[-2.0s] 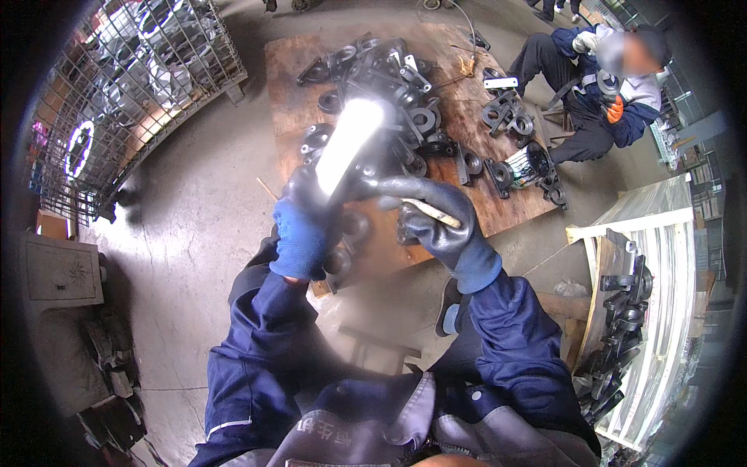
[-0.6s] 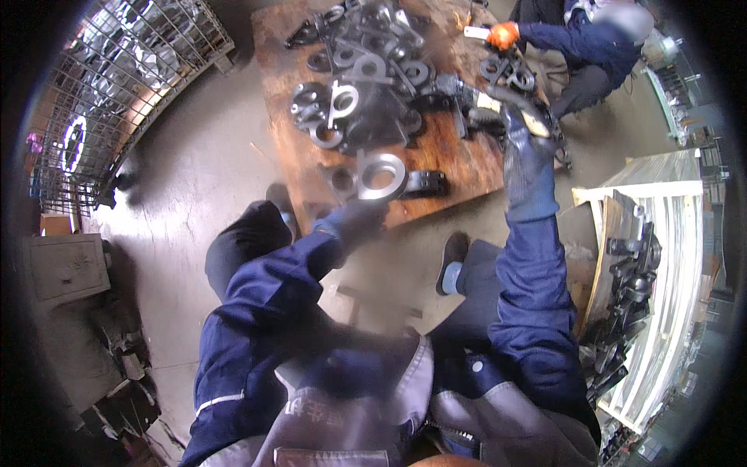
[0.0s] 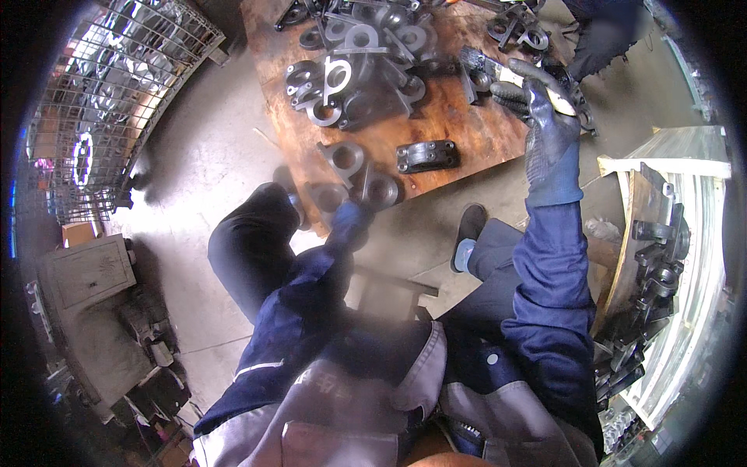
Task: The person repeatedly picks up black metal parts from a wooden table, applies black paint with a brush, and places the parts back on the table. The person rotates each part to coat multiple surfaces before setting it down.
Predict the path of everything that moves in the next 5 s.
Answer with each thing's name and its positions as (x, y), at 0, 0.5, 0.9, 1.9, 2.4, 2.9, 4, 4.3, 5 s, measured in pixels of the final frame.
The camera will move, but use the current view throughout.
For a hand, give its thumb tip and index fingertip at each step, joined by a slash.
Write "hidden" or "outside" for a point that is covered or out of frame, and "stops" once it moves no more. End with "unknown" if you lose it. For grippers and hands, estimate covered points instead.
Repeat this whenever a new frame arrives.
wooden-handled paint brush: (511, 78) (496, 70) (491, 57) (501, 57) (506, 64) (516, 71) (418, 41) (432, 17) (355, 98)
black metal bearing housing: (343, 159) (345, 158) (364, 135) (339, 161) (343, 168) (346, 176) stops
black metal bearing housing: (358, 110) (358, 110) (358, 110) (358, 110) (362, 105) (363, 114) (413, 139) (342, 80) (255, 78)
left hand: (372, 220)/(362, 211) (363, 175)/(347, 179) (366, 170)/(376, 165) (349, 184)/(335, 183) (358, 119)/(342, 109) (352, 130)/(344, 119) (417, 173)/(426, 149) (359, 152)/(360, 90) (308, 120)/(304, 97)
right hand: (529, 81)/(519, 68) (520, 80)/(508, 65) (518, 63)/(503, 52) (527, 64)/(515, 54) (533, 74)/(519, 65) (546, 86)/(529, 76) (461, 42)/(436, 31) (479, 34)/(450, 17) (351, 111)/(335, 83)

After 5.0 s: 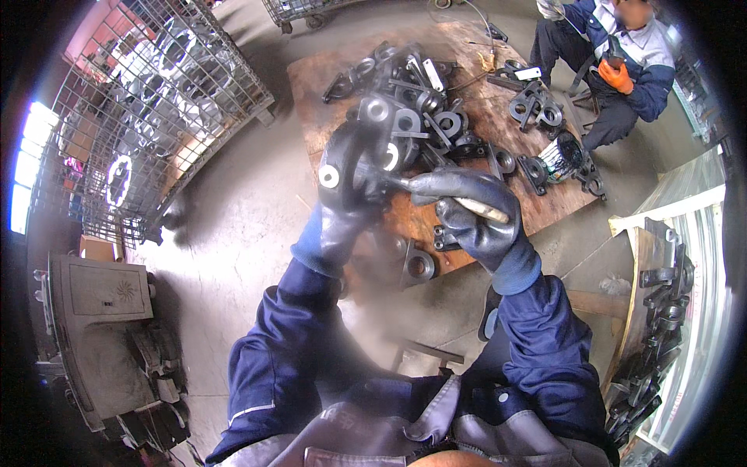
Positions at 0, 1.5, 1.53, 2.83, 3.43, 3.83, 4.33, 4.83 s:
wooden-handled paint brush: (438, 195) (430, 174) (429, 174) (434, 168) (429, 175) (429, 170) (431, 170) (428, 180)
right hand: (435, 206)/(421, 180) (459, 169)/(434, 164) (458, 172)/(433, 167) (453, 179)/(435, 161) (447, 183)/(422, 165) (459, 173)/(430, 160) (452, 175)/(435, 159) (448, 186)/(435, 169)

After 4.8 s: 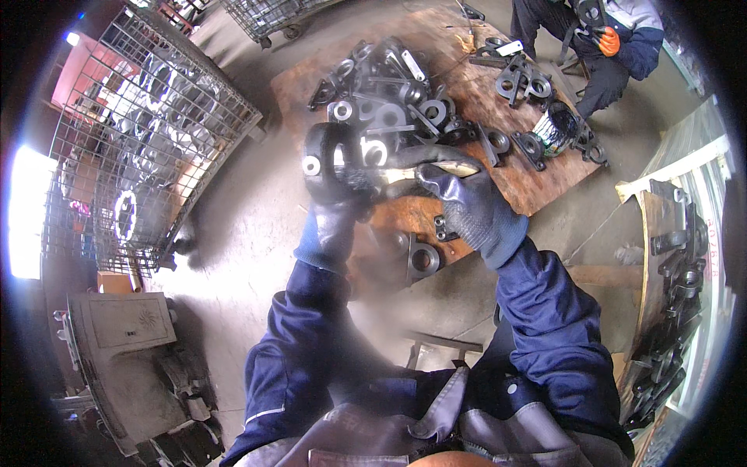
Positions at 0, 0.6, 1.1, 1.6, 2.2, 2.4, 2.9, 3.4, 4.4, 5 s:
wooden-handled paint brush: (403, 174) (461, 110) (446, 110) (444, 119) (468, 167) (440, 188) (424, 211) (492, 146) (597, 136) (571, 127)
black metal bearing housing: (333, 161) (394, 180) (423, 173) (426, 184) (384, 169) (379, 167) (386, 171) (399, 210) (420, 230) (420, 230)
left hand: (366, 192)/(362, 174) (360, 177)/(348, 157) (385, 198)/(373, 164) (413, 232)/(408, 207) (367, 217)/(354, 197) (370, 204)/(357, 198) (379, 200)/(363, 195) (395, 247)/(395, 236) (390, 207)/(379, 198) (407, 238)/(398, 234)
right hand: (424, 177)/(409, 162) (495, 124)/(476, 105) (459, 134)/(454, 103) (478, 128)/(460, 121) (481, 168)/(467, 155) (460, 189)/(441, 179) (419, 222)/(403, 198) (508, 147)/(501, 137) (617, 140)/(607, 134) (572, 126)/(577, 129)

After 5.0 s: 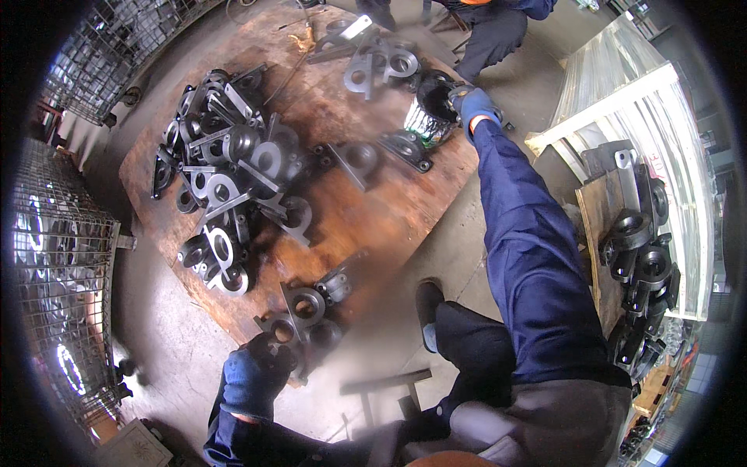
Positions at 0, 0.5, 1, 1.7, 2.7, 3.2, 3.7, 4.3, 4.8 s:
wooden-handled paint brush: (455, 97) (467, 113) (480, 138) (497, 208) (237, 361) (218, 400) (212, 380) (206, 433) (200, 439)
black metal bearing housing: (357, 160) (357, 160) (357, 160) (346, 163) (138, 384) (147, 379) (142, 396) (137, 413) (139, 404)
left hand: (285, 349)/(276, 343) (286, 344)/(278, 335) (320, 285)/(306, 270) (354, 183)/(351, 186) (197, 395)/(189, 347) (195, 385)/(189, 343) (194, 403)/(193, 359) (190, 421)/(189, 367) (191, 416)/(193, 363)
right hand: (456, 96)/(463, 97) (469, 118)/(462, 112) (493, 127)/(479, 128) (516, 227)/(507, 209) (281, 370)/(238, 328) (244, 425)/(220, 373) (239, 387)/(214, 356) (235, 448)/(201, 424) (235, 454)/(203, 433)

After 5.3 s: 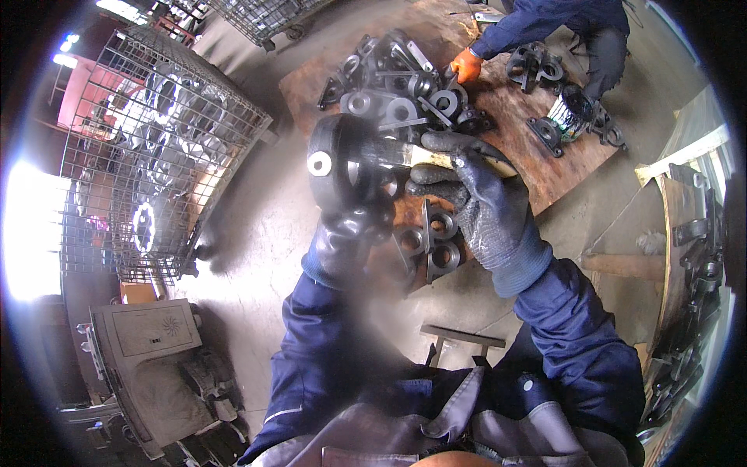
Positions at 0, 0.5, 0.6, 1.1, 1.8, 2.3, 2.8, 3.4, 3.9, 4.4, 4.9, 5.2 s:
wooden-handled paint brush: (430, 156) (434, 167) (434, 162) (439, 155) (458, 154) (467, 123) (482, 125) (430, 181) (425, 188) (420, 207) (488, 134) (525, 104)
black metal bearing housing: (344, 160) (342, 163) (342, 163) (353, 163) (361, 159) (397, 157) (365, 136) (367, 139) (371, 144) (375, 146) (373, 157) (376, 155)
left hand: (365, 207)/(375, 181) (365, 210)/(373, 187) (368, 211)/(375, 188) (369, 197)/(380, 187) (365, 201)/(367, 164) (381, 188)/(355, 150) (336, 177)/(301, 148) (339, 170)/(313, 150) (346, 185)/(318, 147) (353, 179)/(325, 148) (374, 191)/(347, 160) (381, 203)/(399, 195)
right hand: (456, 160)/(428, 146) (463, 160)/(440, 149) (463, 157)/(441, 145) (476, 148)/(441, 141) (468, 169)/(458, 144) (497, 127)/(470, 111) (520, 127)/(492, 113) (430, 187)/(418, 168) (422, 199)/(410, 174) (424, 214)/(393, 191) (513, 132)/(493, 122) (563, 122)/(535, 95)

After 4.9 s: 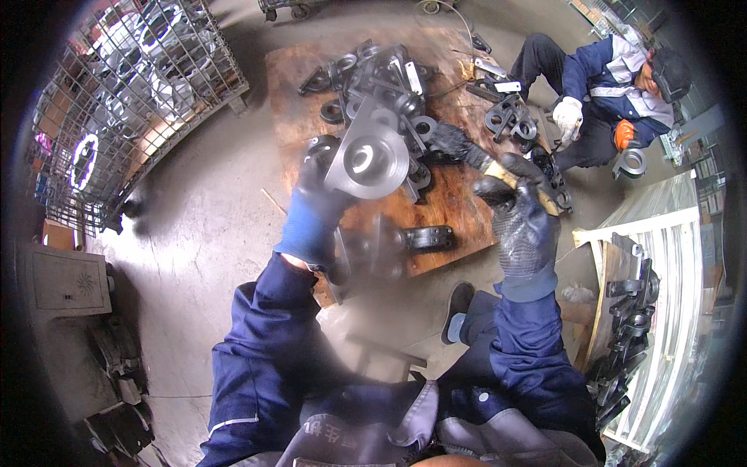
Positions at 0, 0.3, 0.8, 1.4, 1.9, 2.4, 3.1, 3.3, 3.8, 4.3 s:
wooden-handled paint brush: (494, 170) (527, 156) (535, 160) (557, 176) (563, 177) (569, 179) (531, 165) (533, 162) (487, 146) (508, 188)
black metal bearing housing: (368, 156) (379, 155) (413, 181) (410, 213) (403, 215) stops
black metal bearing housing: (430, 244) (430, 244) (430, 244) (430, 244) (430, 244) (432, 243) (474, 208) (494, 216) (443, 213) (368, 158)
left hand: (359, 189)/(342, 151) (370, 203)/(384, 200) (403, 222)/(402, 213) (399, 228)/(388, 213) (407, 251)/(397, 232) (420, 253)/(407, 235) (472, 220)/(467, 206) (494, 231)/(492, 202) (458, 231)/(457, 200) (395, 207)/(392, 181)
right hand: (517, 176)/(500, 162) (553, 180)/(537, 152) (559, 183)/(545, 159) (574, 194)/(563, 177) (582, 207)/(573, 188) (584, 208)/(575, 188) (548, 184)/(537, 167) (538, 179)/(534, 163) (513, 158)/(489, 143) (551, 192)/(523, 179)

